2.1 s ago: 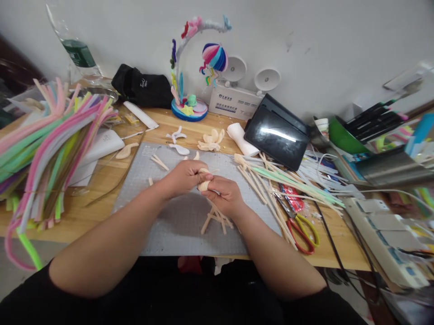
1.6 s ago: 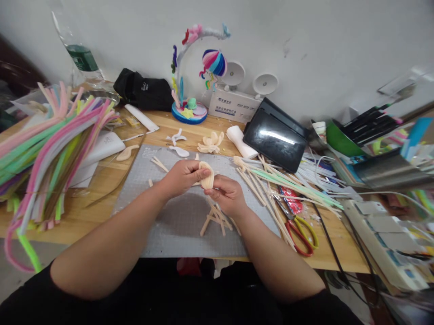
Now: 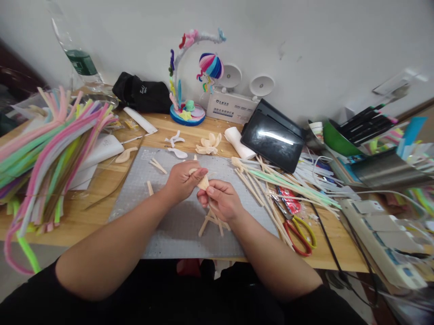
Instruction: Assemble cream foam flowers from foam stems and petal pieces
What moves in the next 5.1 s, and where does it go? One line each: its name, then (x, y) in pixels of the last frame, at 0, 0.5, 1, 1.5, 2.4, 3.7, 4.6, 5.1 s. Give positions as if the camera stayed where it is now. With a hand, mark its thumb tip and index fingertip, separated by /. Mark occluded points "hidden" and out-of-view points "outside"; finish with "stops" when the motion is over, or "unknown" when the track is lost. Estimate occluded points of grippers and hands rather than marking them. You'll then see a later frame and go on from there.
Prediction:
cream petal with stem: (203, 181) (205, 181) (201, 180) (207, 173) (218, 170) (227, 178) (228, 175) (221, 176)
left hand: (206, 170)/(196, 183) (208, 169)/(196, 184) (204, 166)/(191, 179) (205, 167)/(196, 181) (216, 176)/(216, 186) (220, 187)/(208, 197) (219, 185)/(208, 193) (217, 182)/(209, 190)
right hand: (208, 189)/(201, 194) (210, 187)/(203, 198) (208, 189)/(199, 196) (211, 183)/(204, 190) (222, 174)/(223, 182) (217, 173)/(220, 190) (221, 170)/(219, 185) (227, 166)/(227, 181)

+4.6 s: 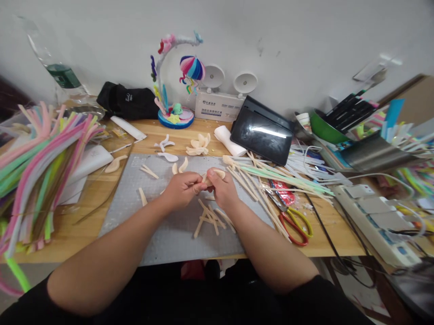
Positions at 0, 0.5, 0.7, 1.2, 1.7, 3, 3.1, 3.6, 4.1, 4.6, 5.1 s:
cream petal with stem: (216, 174) (209, 176) (209, 175) (210, 175) (207, 169) (206, 166) (205, 166) (204, 167) (194, 170) (200, 172) (199, 173)
left hand: (207, 185)/(198, 194) (206, 183)/(199, 192) (205, 181)/(201, 190) (204, 181)/(203, 191) (203, 179)/(204, 188) (183, 161)/(185, 161) (188, 165)/(190, 164) (192, 168)/(192, 164) (194, 167)/(192, 169) (195, 174)/(193, 176) (196, 174)/(197, 171)
right hand: (208, 171)/(209, 185) (214, 166)/(217, 180) (218, 164)/(220, 178) (218, 165)/(217, 178) (208, 173)/(208, 178) (207, 173)/(206, 170) (204, 175)/(207, 171) (205, 174)/(206, 167) (196, 183)/(203, 175) (202, 176)/(205, 180) (197, 176)/(202, 184)

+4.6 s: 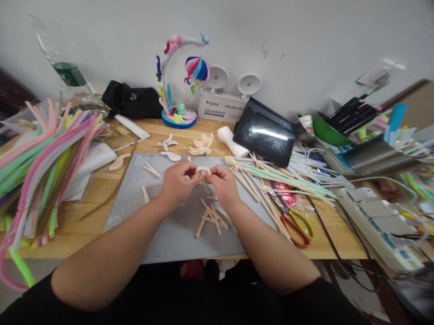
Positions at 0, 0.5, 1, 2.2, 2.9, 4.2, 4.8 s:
cream petal with stem: (203, 172) (203, 172) (198, 173) (195, 170) (197, 195) (198, 199) (201, 196)
left hand: (199, 174)/(197, 175) (200, 173)/(201, 170) (198, 170)/(198, 168) (199, 166)/(200, 170) (210, 184)/(206, 192) (211, 186)/(207, 198) (211, 182)/(209, 192)
right hand: (205, 175)/(208, 179) (201, 176)/(205, 183) (197, 181)/(201, 185) (198, 183)/(198, 187) (211, 184)/(205, 181) (209, 183)/(209, 185) (210, 178)/(212, 182)

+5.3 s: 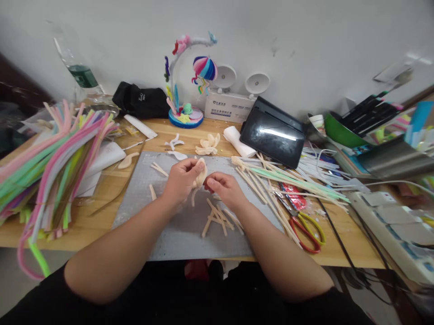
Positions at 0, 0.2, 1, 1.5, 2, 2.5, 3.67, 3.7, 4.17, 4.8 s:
cream petal with stem: (201, 173) (201, 170) (214, 166) (221, 170) (221, 170) (221, 170) (198, 167) (196, 167) (192, 163) (194, 156)
cream petal with stem: hidden hidden (191, 185) (191, 185) (191, 185) (191, 185) hidden hidden (189, 194) (184, 204)
curved cream petal with stem: (193, 164) (193, 164) (193, 164) (193, 164) (193, 164) (192, 165) hidden hidden hidden (179, 177)
left hand: (205, 164)/(204, 168) (200, 161)/(200, 167) (174, 147)/(175, 145) (215, 196)/(218, 196) (220, 192)/(215, 196) (188, 169)/(185, 165) (197, 174)/(194, 171) (196, 174)/(194, 172) (187, 165)/(189, 160) (190, 160)/(190, 155)
right hand: (205, 181)/(205, 187) (198, 186)/(200, 191) (222, 175)/(220, 181) (231, 205)/(231, 202) (223, 192)/(222, 191) (240, 173)/(240, 176) (212, 176)/(204, 161) (209, 178)/(201, 163) (197, 188)/(190, 166) (194, 193)/(173, 189)

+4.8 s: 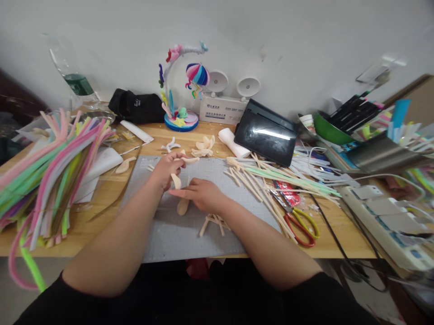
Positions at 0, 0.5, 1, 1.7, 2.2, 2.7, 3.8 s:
cream petal with stem: (191, 160) (199, 153) (196, 156) (192, 166) (195, 168) stops
cream petal with stem: (182, 207) (186, 202) (210, 172) (202, 165) (199, 165) hidden hidden
curved cream petal with stem: (176, 181) (183, 175) (177, 146) (184, 187) stops
curved cream petal with stem: hidden hidden (170, 148) (180, 163) (187, 173) stops
left hand: (187, 164)/(187, 159) (183, 159)/(180, 155) (189, 161)/(190, 157) (189, 165)/(190, 159) (189, 178)/(186, 178) (190, 184)/(192, 185) (185, 162)/(185, 161)
right hand: (191, 196)/(171, 192) (191, 199)/(183, 195) (208, 172)/(207, 170) (202, 177)/(199, 171) (210, 178)/(204, 173) (244, 163)/(240, 163) (251, 159)/(255, 155)

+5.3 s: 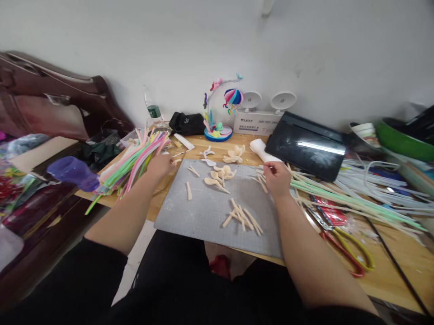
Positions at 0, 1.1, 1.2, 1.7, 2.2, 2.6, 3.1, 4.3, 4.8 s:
cream petal with stem: (174, 162) (214, 191) (214, 190) (211, 193) stops
left hand: (174, 164)/(172, 164) (213, 194)/(221, 183) (211, 192)/(218, 185) (211, 175)/(222, 166) (213, 177)/(220, 174) (215, 181)/(217, 179) (233, 176)/(235, 173) (194, 196)/(186, 199) (189, 197)/(185, 200)
right hand: (266, 166)/(264, 165) (261, 168)/(258, 168) (261, 168)/(258, 168) (260, 168)/(257, 168) (260, 168)/(258, 168) (260, 168)/(257, 168) (260, 168)/(257, 167) (249, 177)/(245, 173) (249, 175)/(245, 172)

